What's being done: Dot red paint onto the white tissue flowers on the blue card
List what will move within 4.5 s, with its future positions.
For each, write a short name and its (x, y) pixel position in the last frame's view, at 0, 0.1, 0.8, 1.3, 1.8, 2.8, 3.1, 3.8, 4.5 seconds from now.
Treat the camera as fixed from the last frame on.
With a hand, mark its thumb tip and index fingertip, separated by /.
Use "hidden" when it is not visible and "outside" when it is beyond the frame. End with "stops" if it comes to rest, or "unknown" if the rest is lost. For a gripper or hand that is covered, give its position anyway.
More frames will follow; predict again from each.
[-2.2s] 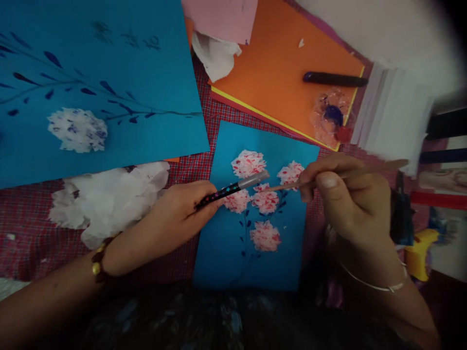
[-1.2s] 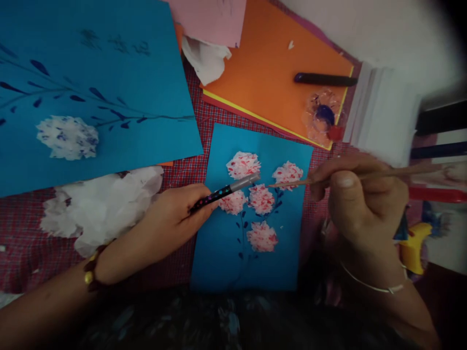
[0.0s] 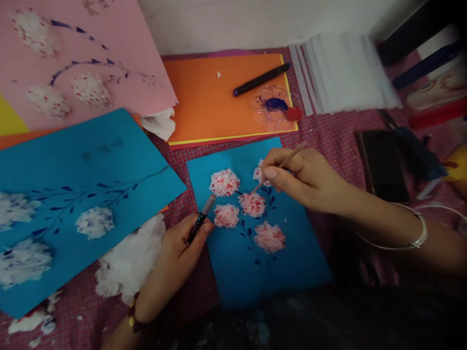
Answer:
thin wooden stick: (279, 167) (282, 165) (271, 170) (376, 228) (355, 221) (327, 210) (315, 209) (300, 203) (304, 205)
black pen with gray cap: (201, 218) (201, 218) (202, 218) (162, 222) (174, 299) (163, 263) (167, 266) (163, 267) (160, 267)
left hand: (209, 225)/(210, 231) (209, 225)/(209, 231) (210, 225)/(210, 232) (191, 241)/(200, 244) (192, 311)/(199, 300) (200, 265)/(200, 311) (200, 265)/(207, 309) (199, 271)/(201, 310) (196, 269)/(200, 310)
right hand: (260, 177)/(278, 191) (264, 173)/(279, 190) (254, 179)/(272, 196) (367, 230)/(351, 222) unknown

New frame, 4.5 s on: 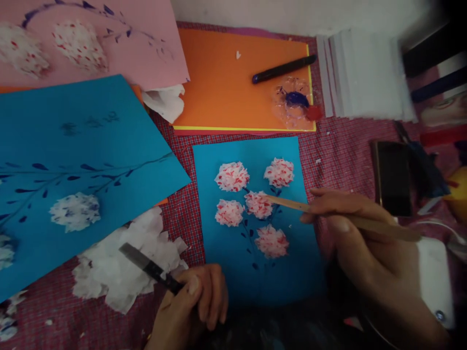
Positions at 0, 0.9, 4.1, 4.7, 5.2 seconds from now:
thin wooden stick: (336, 216) (330, 198) (324, 178) (315, 180) (313, 180)
left hand: (200, 277)/(201, 324) (199, 283)/(206, 332) (198, 280)/(199, 322) (199, 287)/(203, 329) (202, 288)/(203, 331)
right hand: (322, 219)/(308, 215) (320, 202)/(305, 200) (320, 178)/(309, 187) (311, 183)/(301, 191) (303, 181)/(295, 194)

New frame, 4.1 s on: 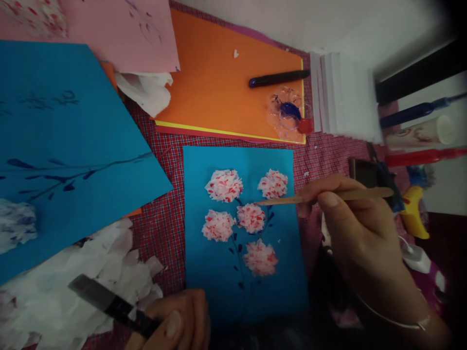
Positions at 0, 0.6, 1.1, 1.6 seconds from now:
thin wooden stick: (321, 197) (314, 200) (311, 199) (316, 207)
black pen with gray cap: (120, 310) (116, 317) stops
left hand: (174, 314)/outside (174, 325)/outside stops
right hand: (317, 196)/(305, 205) (309, 202)/(298, 210) (300, 199)/(291, 213) (305, 209)/(291, 217)

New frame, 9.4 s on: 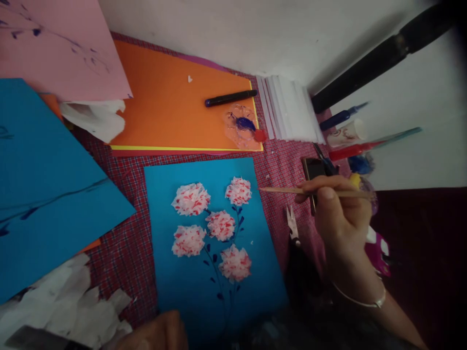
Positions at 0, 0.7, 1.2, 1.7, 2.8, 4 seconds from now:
thin wooden stick: (315, 192) (312, 196) (312, 194) (299, 186) (313, 204) (274, 214)
black pen with gray cap: (55, 341) (47, 340) (45, 344) (41, 347) outside outside
left hand: outside/(155, 337) (113, 349)/(150, 349) outside/(150, 339) (116, 340)/(147, 348) outside/(143, 347) (149, 344)/outside
right hand: (321, 188)/(307, 190) (315, 193)/(300, 196) (313, 192)/(299, 192) (301, 184)/(289, 186) (316, 202)/(301, 204) (278, 223)/(263, 215)

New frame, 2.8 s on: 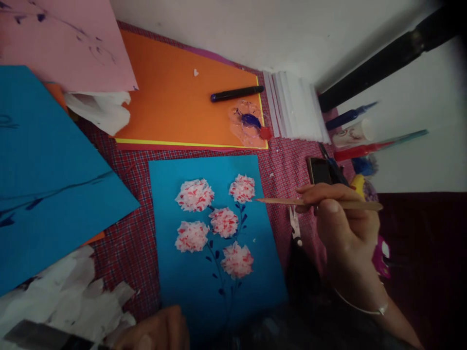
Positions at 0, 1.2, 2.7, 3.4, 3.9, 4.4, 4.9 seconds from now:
thin wooden stick: (319, 203) (279, 213) (267, 194) outside (314, 314) (312, 310) outside
black pen with gray cap: (62, 340) (98, 344) outside hidden outside outside outside
left hand: outside/(145, 338) (153, 336)/outside (155, 340)/outside outside outside outside outside/(170, 349)
right hand: (323, 201)/(307, 203) (283, 222)/(269, 213) (279, 199)/(264, 197) outside (322, 321)/(313, 310) (316, 312)/(311, 308) outside/(360, 349)

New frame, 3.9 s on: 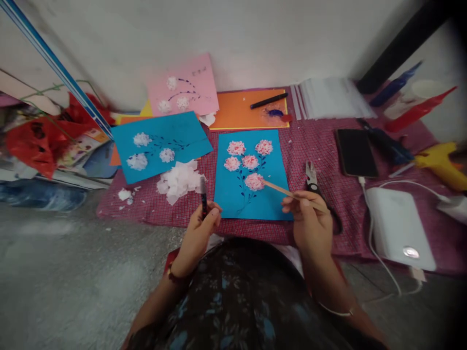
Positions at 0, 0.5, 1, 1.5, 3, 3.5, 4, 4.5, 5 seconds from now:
thin wooden stick: (296, 196) (298, 200) (309, 184) (279, 164) (287, 162) (280, 166) (275, 169) (272, 170) (278, 168)
black pen with gray cap: (204, 200) (228, 193) (204, 197) (218, 202) (220, 205) (220, 206) (221, 205) stops
left hand: (221, 209)/(221, 213) (240, 200)/(241, 211) (212, 198)/(216, 198) (216, 204)/(220, 200) stops
right hand: (301, 200)/(297, 196) (301, 201)/(298, 198) (314, 182)/(304, 184) (280, 155)/(275, 164) (286, 155)/(280, 164) (281, 158)/(276, 167) (273, 165)/(270, 172) (273, 166)/(268, 172) (276, 165)/(273, 171)

